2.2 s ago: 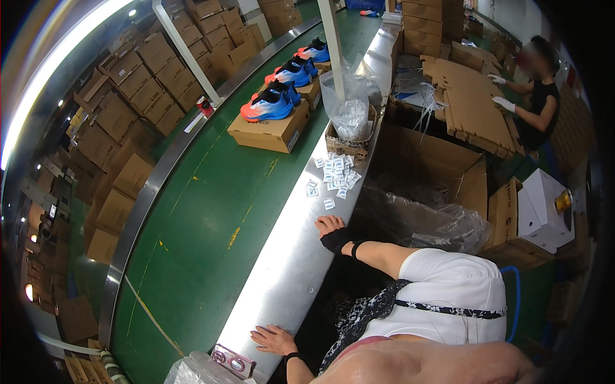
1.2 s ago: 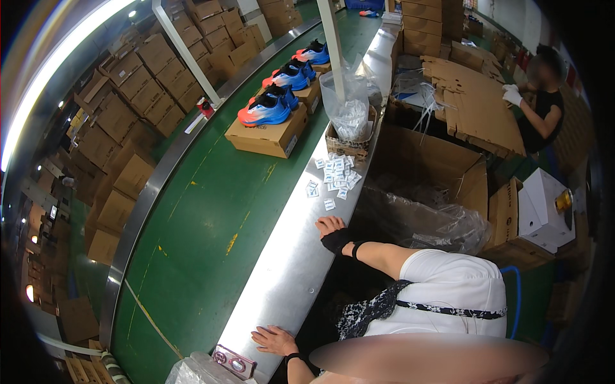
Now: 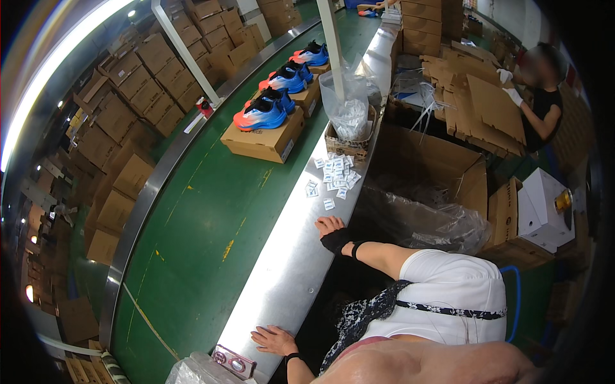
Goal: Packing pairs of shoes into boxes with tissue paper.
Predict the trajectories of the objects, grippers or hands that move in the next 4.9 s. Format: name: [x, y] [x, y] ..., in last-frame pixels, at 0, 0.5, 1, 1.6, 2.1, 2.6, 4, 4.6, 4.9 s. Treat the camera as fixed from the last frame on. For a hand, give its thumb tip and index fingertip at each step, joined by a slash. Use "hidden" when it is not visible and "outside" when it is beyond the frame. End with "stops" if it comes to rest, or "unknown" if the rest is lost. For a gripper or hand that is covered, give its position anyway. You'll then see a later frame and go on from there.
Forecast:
brown 361° kids shoebox: [262, 139] [262, 139] [262, 139] [262, 139] [262, 139] [262, 139] [262, 139] [233, 160] [235, 182]
blue and orange sneaker: [259, 118] [259, 118] [259, 118] [259, 118] [259, 118] [253, 109] [292, 250] [300, 244] [300, 244]
blue and orange sneaker: [277, 102] [277, 102] [277, 102] [277, 102] [277, 102] [259, 91] [270, 228] [283, 226] [283, 226]
right hand: [322, 232]/[316, 224] [324, 231]/[319, 222] [328, 228]/[322, 221] [330, 223]/[325, 217] [327, 209]/[324, 203] [273, 112]/[268, 98] [297, 223]/[289, 216] [269, 170]/[258, 144] [268, 198]/[252, 181]

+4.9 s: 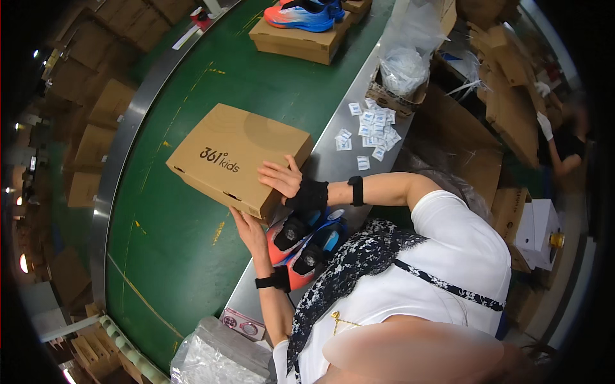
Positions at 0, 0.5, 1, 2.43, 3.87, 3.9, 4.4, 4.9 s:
brown 361° kids shoebox: [240, 160] [222, 145] [242, 163] [240, 250] stops
white patterned tissue sheet: hidden hidden hidden hidden [263, 134] [264, 136] [282, 125] [282, 124]
left hand: [247, 206]/[235, 199] [247, 181]/[229, 169] [238, 229]/[220, 224] [183, 326]/[174, 328] [217, 255]/[198, 263] [218, 257]/[203, 264] [197, 256]/[202, 247] [259, 197]/[235, 204]
right hand: [282, 193]/[264, 176] [286, 168]/[281, 136] [337, 141]/[336, 131] [330, 164]/[327, 150] [355, 28]/[384, 24] [358, 29]/[387, 25] [351, 40]/[381, 28] [357, 45]/[387, 38]

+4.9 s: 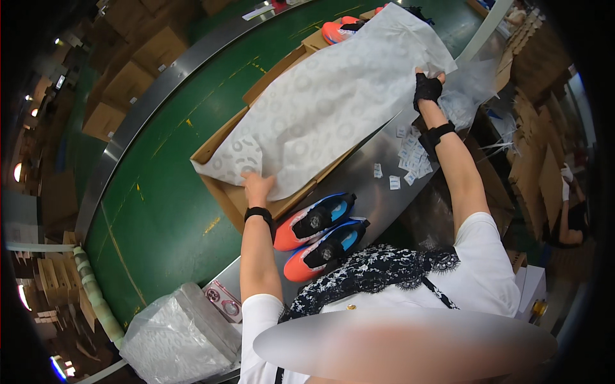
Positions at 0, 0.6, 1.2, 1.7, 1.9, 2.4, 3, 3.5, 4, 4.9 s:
brown 361° kids shoebox: [240, 199] [240, 199] [240, 199] [240, 199] [240, 199] [240, 199] [240, 199] [240, 199] [240, 199] [265, 168]
blue and orange sneaker: [325, 250] [325, 250] [325, 250] [325, 250] [325, 250] [294, 252] [250, 185] [235, 206] hidden hidden
blue and orange sneaker: [313, 221] [313, 221] [313, 221] [313, 221] [313, 221] [313, 221] [313, 221] [313, 221] [317, 236] [251, 180]
white patterned tissue sheet: [327, 110] [301, 128] [281, 134] [269, 142] [253, 140] [261, 146] [260, 143] [288, 140] [280, 152] [280, 152]
left hand: [276, 172]/[247, 173] [208, 226]/[205, 222] [219, 216]/[219, 218] [225, 229]/[232, 224] [234, 234]/[239, 231] [231, 238]/[236, 237] [249, 216]/[245, 208] [280, 207]/[273, 203] [308, 251]/[282, 219] [244, 181]/[254, 184]
right hand: [415, 68]/[440, 73] [393, 78]/[419, 77] [357, 110]/[343, 89] [352, 72]/[340, 70] [350, 126]/[339, 121] [338, 241]/[343, 230] [250, 209]/[256, 200] [331, 216]/[315, 195] [314, 225]/[293, 204] [316, 205]/[322, 209]

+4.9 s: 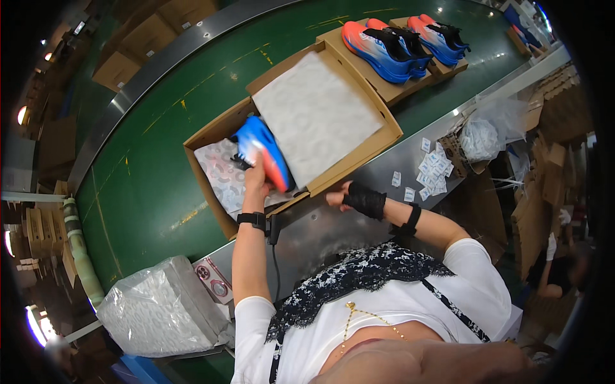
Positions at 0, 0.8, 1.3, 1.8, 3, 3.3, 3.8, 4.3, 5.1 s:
brown 361° kids shoebox: [279, 144] [253, 157] [289, 163] [356, 195] hidden hidden hidden hidden hidden
brown 361° kids shoebox: [380, 75] [380, 75] [380, 75] [380, 75] [380, 75] [380, 75] [380, 75] [327, 119] [307, 107]
blue and orange sneaker: [378, 53] [378, 53] [378, 53] [378, 53] [378, 53] [335, 156] [312, 243] [307, 243] [307, 243]
blue and orange sneaker: [401, 44] [401, 44] [401, 44] [401, 44] [401, 44] [361, 117] [311, 198] [322, 212] [313, 211]
left hand: [256, 153]/[264, 158] [227, 194]/[232, 193] [246, 196]/[253, 183] [306, 219]/[281, 190] [176, 237]/[169, 227] [261, 164]/[256, 152] [284, 172]/[285, 170] [319, 206]/[307, 205] [316, 163]/[306, 140]
right hand: [329, 195]/[333, 200] [313, 176]/[295, 165] [332, 177]/[315, 149] [292, 114]/[307, 115] [345, 143]/[350, 121] [334, 151]/[340, 129] [327, 239]/[330, 215] [324, 182]/[323, 165] [344, 160]/[355, 122]

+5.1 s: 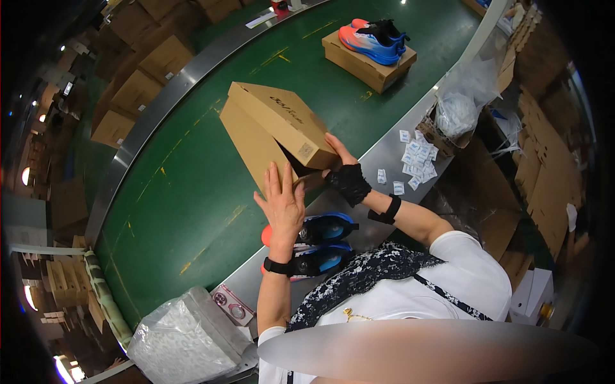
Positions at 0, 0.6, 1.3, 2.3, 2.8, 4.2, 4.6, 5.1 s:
brown 361° kids shoebox: [277, 136] [289, 148] [276, 163] [232, 155] stops
blue and orange sneaker: [312, 261] [312, 261] [312, 261] [312, 261] [312, 261] [268, 224] [253, 180] [230, 202]
white patterned tissue sheet: hidden hidden hidden [174, 270] [248, 174] [295, 139] [293, 134] [284, 146]
left hand: [300, 184]/[285, 166] [256, 221]/[252, 210] [176, 331]/[172, 332] [151, 283]/[153, 279] [267, 171]/[245, 155] [207, 224]/[205, 223] [227, 182]/[228, 179] [270, 200]/[261, 194]
right hand: [326, 175]/[326, 137] [377, 148]/[384, 137] [298, 199]/[285, 193] [294, 226]/[267, 203] [334, 83]/[354, 74] [310, 222]/[318, 222] [263, 202]/[268, 198] [345, 230]/[337, 220]

